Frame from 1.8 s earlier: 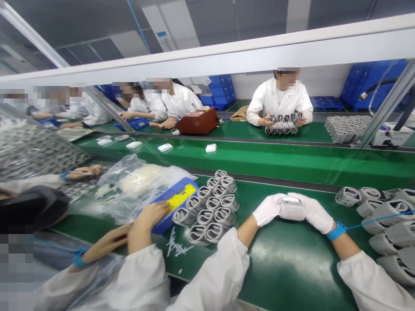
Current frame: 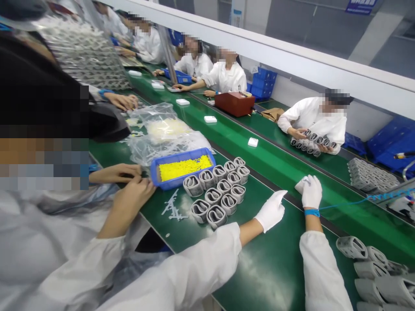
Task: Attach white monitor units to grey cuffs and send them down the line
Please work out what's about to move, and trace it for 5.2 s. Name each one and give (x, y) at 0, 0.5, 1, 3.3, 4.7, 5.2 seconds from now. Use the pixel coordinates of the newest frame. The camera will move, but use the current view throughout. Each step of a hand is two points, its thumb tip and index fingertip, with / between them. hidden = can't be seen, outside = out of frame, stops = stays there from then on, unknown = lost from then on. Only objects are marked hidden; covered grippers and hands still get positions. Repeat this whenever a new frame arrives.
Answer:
grey rolled cuff: (301, 187) outside stops
grey rolled cuff: (351, 248) (351, 248) hidden (311, 208) (314, 209) (317, 211)
white monitor unit: (253, 142) (253, 142) (253, 142) hidden hidden (315, 191)
left hand: (281, 206)/(287, 192) (285, 208)/(290, 195) (287, 210)/(292, 200) (299, 174)/(288, 166) unknown
right hand: (308, 181)/(308, 176) (335, 221)/(335, 209) (340, 228)/(337, 218) (306, 208)/(316, 202) (309, 210)/(312, 201) (324, 209)/(322, 201)

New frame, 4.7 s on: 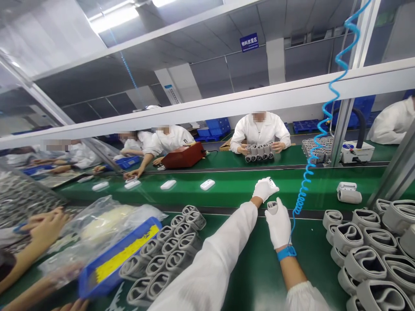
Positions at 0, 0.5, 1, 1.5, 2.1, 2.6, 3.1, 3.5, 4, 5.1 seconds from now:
grey rolled cuff: (273, 207) (274, 207) (257, 230) (241, 235) (232, 232) (235, 232) (235, 231) (241, 226) (229, 236) (233, 243)
white monitor unit: hidden (267, 191) (242, 228) (229, 230) (223, 228) (226, 226) (225, 226) (234, 225) (222, 238) (235, 229)
right hand: (269, 211)/(272, 200) (277, 202)/(281, 194) (266, 213)/(265, 205) (258, 222)/(255, 214) (251, 223)/(253, 215) (250, 223)/(254, 216) (248, 225)/(254, 217) (250, 227)/(257, 213) (243, 242)/(245, 224) (257, 232)/(260, 219)

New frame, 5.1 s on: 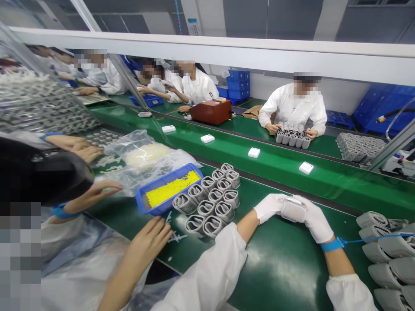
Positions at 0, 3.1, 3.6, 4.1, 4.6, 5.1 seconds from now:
grey rolled cuff: (292, 213) (348, 192) stops
white monitor unit: (292, 201) (353, 184) stops
white monitor unit: (254, 153) hidden (291, 163) (273, 203) (277, 207) (277, 207)
grey rolled cuff: (231, 199) (231, 199) (231, 199) (231, 199) (256, 223) (265, 229)
grey rolled cuff: (225, 213) (225, 213) (225, 213) (225, 213) (242, 235) (252, 233)
grey rolled cuff: (213, 227) (213, 227) (213, 227) (213, 227) (230, 248) hidden
left hand: (175, 231)/(170, 239) (126, 222)/(137, 226) (121, 219)/(130, 222) (237, 229)/(242, 211) (234, 250)/(243, 230) (260, 248)/(250, 230)

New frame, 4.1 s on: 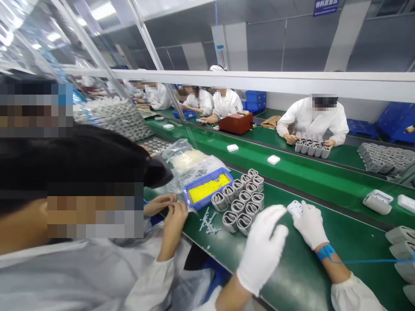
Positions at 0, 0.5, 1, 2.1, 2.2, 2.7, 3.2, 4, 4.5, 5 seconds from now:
white monitor unit: (295, 208) (299, 211) (299, 211) (299, 211) (299, 211) (299, 211) (301, 212) (323, 220) (311, 212) (313, 210)
grey rolled cuff: (257, 200) (280, 225) (290, 230) (300, 238) (301, 237) (307, 226) (331, 218) (332, 223) (333, 218) (331, 217)
grey rolled cuff: (252, 211) (269, 233) (277, 232) (281, 202) (282, 201) (282, 198) (281, 191) stops
grey rolled cuff: (244, 223) (260, 243) hidden hidden hidden (274, 204) (271, 196) stops
left hand: (268, 225)/(272, 210) (263, 245)/(270, 228) (285, 247)/(276, 230) (284, 206)/(286, 197) (284, 205)/(286, 196) (290, 190)/(283, 181) (295, 221)/(307, 204) (331, 226)/(325, 209) (313, 203)/(310, 195) (310, 199)/(316, 197)
right hand: (296, 214)/(302, 201) (280, 236)/(279, 208) (285, 241)/(289, 236) (303, 225)/(299, 225) (303, 225)/(299, 225) (316, 215)/(306, 212) (343, 208)/(328, 209) (328, 216)/(330, 209) (340, 214)/(335, 203) (340, 212)/(329, 204)

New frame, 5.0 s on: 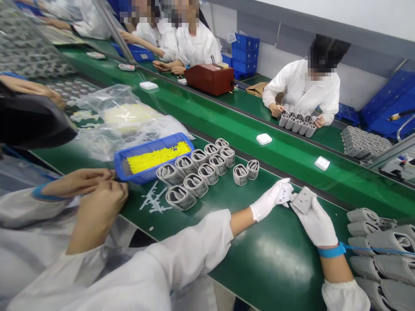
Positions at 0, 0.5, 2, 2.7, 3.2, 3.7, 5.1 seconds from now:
white monitor unit: (285, 193) (281, 195) (284, 196) (288, 196) (298, 211) (291, 201) (307, 160)
grey rolled cuff: (302, 201) (294, 201) (293, 199) (291, 207) (298, 224) (292, 214) (304, 168)
left hand: (284, 181)/(291, 179) (284, 187)/(291, 182) (291, 195)/(293, 187) (290, 206)/(292, 197) (270, 185)/(273, 193) (285, 189)/(288, 186) (292, 195)/(293, 180)
right hand: (312, 196)/(303, 187) (298, 199)/(295, 188) (292, 203)/(296, 188) (303, 201)/(300, 187) (289, 211)/(291, 195) (296, 197)/(294, 187) (313, 160)/(313, 155)

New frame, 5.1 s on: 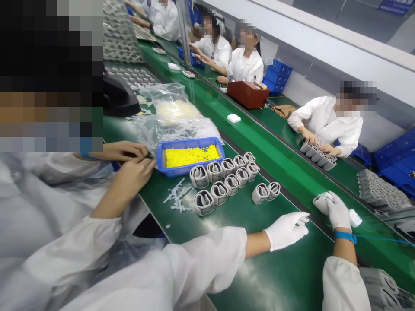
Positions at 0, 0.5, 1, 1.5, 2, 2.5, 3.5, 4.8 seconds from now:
white monitor unit: (326, 197) (389, 250) stops
grey rolled cuff: (322, 205) (382, 258) stops
grey rolled cuff: (273, 191) (273, 189) (296, 210) (312, 230) (307, 223) (306, 224) (304, 224) (308, 244)
right hand: (330, 197)/(330, 192) (268, 202)/(266, 182) (295, 208)/(299, 197) (330, 230)/(324, 217) (316, 226)/(316, 212) (308, 224)/(312, 216) (312, 228)/(315, 212) (319, 240)/(307, 220)

